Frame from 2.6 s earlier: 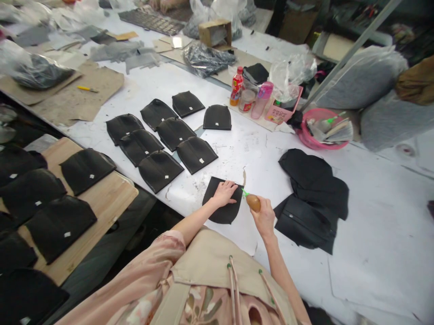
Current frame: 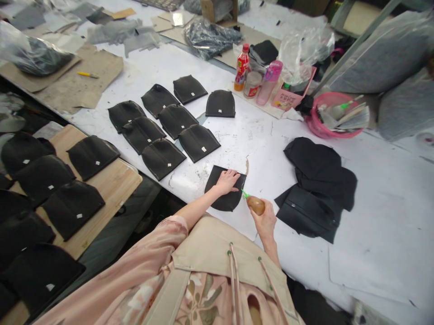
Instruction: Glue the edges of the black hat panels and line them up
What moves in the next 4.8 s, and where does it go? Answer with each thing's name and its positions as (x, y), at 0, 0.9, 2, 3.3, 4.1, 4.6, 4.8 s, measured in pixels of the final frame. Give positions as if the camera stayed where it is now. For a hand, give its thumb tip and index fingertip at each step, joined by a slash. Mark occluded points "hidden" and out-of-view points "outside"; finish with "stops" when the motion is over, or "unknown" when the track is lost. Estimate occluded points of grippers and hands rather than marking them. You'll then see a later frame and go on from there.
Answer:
glue squeeze bottle with green nozzle: (256, 205) (254, 217) (251, 225) (250, 228) (250, 225) stops
left hand: (238, 189)/(240, 177) (237, 189)/(240, 176) (227, 207)/(232, 200) (226, 207)/(232, 199) unknown
right hand: (251, 205)/(260, 200) (250, 219)/(257, 211) (247, 227)/(255, 219) (247, 232)/(253, 224) (247, 231)/(254, 223) stops

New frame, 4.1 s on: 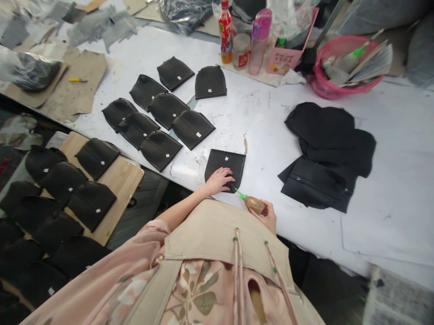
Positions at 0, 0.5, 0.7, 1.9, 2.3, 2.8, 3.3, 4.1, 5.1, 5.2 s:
glue squeeze bottle with green nozzle: (254, 204) (256, 204) (256, 203) (263, 202) (262, 201) (261, 201) (257, 201) (254, 202) (248, 204) (248, 204)
right hand: (251, 210)/(259, 202) (252, 207)/(261, 200) (252, 207)/(260, 200) (258, 206)/(269, 201) (256, 203)/(268, 197) (255, 203)/(266, 197) (252, 205)/(262, 198) (250, 206)/(258, 199) (244, 209)/(253, 200) (244, 209)/(252, 200)

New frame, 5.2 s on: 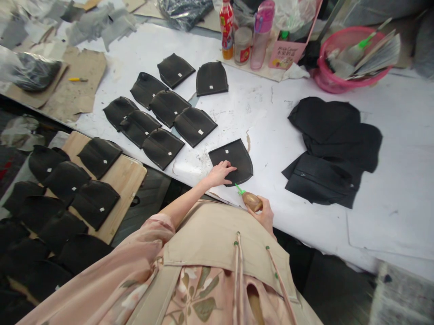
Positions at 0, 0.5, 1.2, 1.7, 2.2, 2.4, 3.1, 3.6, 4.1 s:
glue squeeze bottle with green nozzle: (252, 201) (246, 202) (246, 200) (273, 201) (265, 207) (263, 206) stops
left hand: (231, 182)/(236, 169) (230, 180)/(235, 169) (229, 177)/(235, 169) (240, 177)/(238, 168) (244, 179)/(240, 169) (243, 181)/(240, 170) (243, 181)/(240, 170) (243, 180)/(240, 170) (246, 179)/(242, 168)
right hand: (247, 206)/(255, 197) (242, 207)/(249, 197) (242, 205)/(249, 196) (276, 203)/(273, 198) (261, 210)/(272, 206) (258, 208)/(269, 204) (255, 208)/(266, 201) stops

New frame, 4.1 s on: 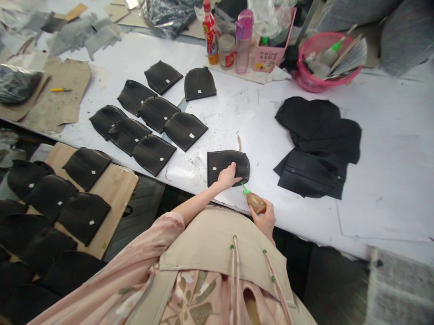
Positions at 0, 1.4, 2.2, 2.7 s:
glue squeeze bottle with green nozzle: (256, 202) (241, 202) (228, 199) (228, 198)
left hand: (240, 179)/(235, 169) (211, 176)/(207, 177) stops
right hand: (250, 206)/(260, 199) (237, 207)/(246, 198) (225, 204)/(230, 194) (226, 202)/(231, 192)

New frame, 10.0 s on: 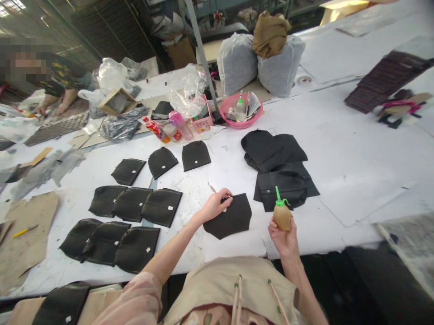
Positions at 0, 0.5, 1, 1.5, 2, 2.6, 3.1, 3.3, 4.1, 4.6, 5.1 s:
glue squeeze bottle with green nozzle: (282, 217) (265, 218) (253, 214) (249, 209) (247, 210) (246, 209) (247, 209) (247, 211) (251, 223) (253, 229) (254, 232)
black hat panel: (228, 216) (218, 221) stops
left hand: (230, 199)/(231, 198) (223, 203)/(220, 199) (232, 219)/(227, 201) (232, 219)/(227, 200) (232, 219)/(227, 200) (232, 219)/(227, 200) (232, 219)/(227, 200) (232, 218)/(227, 200) (232, 219)/(227, 200) (231, 218)/(226, 200) (231, 233)/(228, 219)
right hand: (289, 217)/(279, 214) (271, 218)/(267, 216) (251, 216)/(259, 212) (244, 213)/(253, 203) (243, 213)/(249, 204) (244, 211)/(249, 202) (243, 211)/(249, 202) (244, 215)/(249, 204) (247, 227)/(252, 215) (250, 234)/(255, 221) (251, 238)/(256, 225)

